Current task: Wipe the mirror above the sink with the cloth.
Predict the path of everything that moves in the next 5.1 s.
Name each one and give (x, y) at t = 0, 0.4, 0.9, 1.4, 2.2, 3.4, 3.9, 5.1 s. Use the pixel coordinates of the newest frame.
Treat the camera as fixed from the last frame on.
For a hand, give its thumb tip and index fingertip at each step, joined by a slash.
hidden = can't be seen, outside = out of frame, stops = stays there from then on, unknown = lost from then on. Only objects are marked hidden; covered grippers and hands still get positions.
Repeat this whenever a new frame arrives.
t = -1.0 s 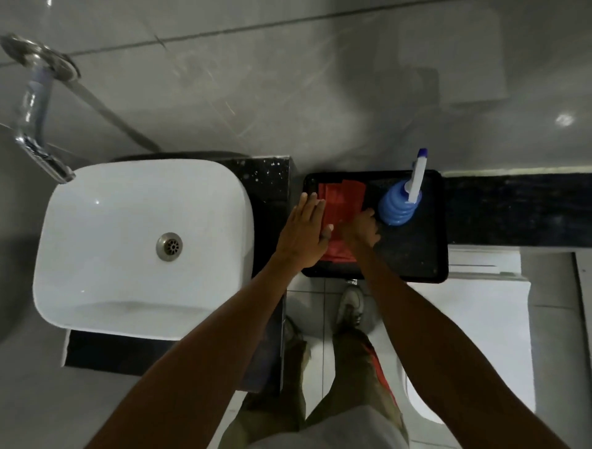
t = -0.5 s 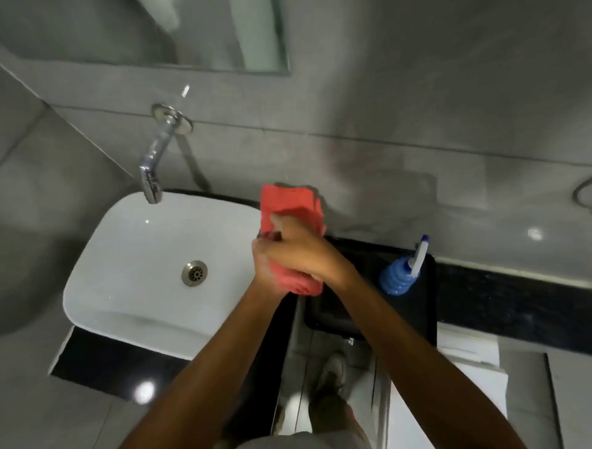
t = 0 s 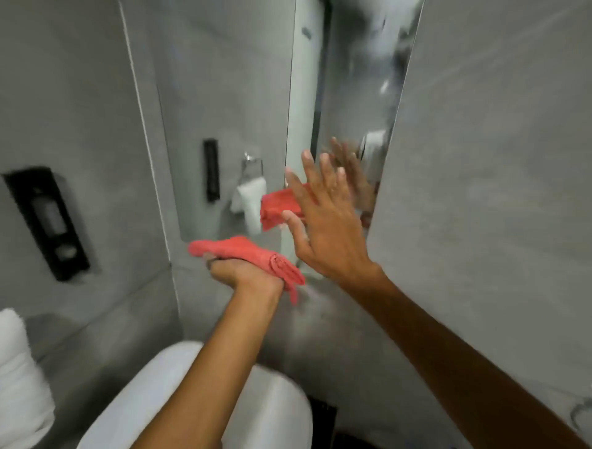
red folded cloth: (252, 256) outside outside (359, 58) (374, 70) (350, 210) (351, 213) outside
left hand: (213, 245)/(232, 226) outside outside (399, 71)/(399, 12) (423, 60)/outside (380, 205)/(359, 174) (381, 211)/(366, 177) outside
right hand: (288, 212)/(294, 167) outside outside outside (449, 4)/outside (413, 183)/(437, 147) (418, 173)/(440, 131) outside

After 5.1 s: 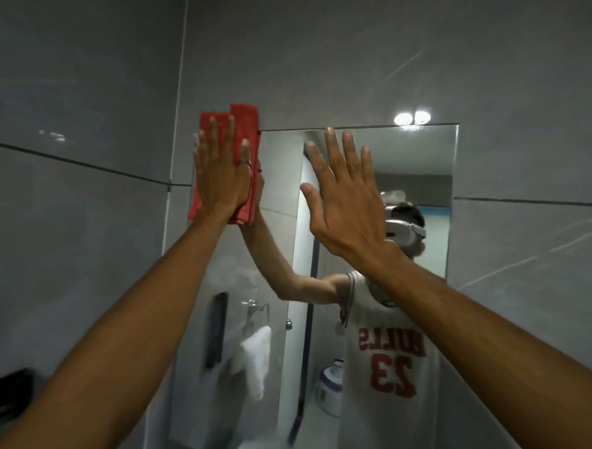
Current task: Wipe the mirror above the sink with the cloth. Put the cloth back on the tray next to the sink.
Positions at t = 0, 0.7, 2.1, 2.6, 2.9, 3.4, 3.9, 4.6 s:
red folded cloth: (227, 165) (202, 345) (317, 362) (419, 322) (429, 234) (417, 321) outside outside
left hand: (242, 143)/(221, 119) (219, 333)/(202, 302) (338, 345)/(312, 312) (459, 321)/(440, 277) (469, 221)/(444, 178) (454, 316)/(422, 273) outside outside
right hand: (304, 185)/(317, 143) (264, 336)/(272, 289) (441, 369)/(442, 312) (535, 321)/(545, 271) (544, 310)/(559, 262) (508, 347)/(523, 298) outside outside

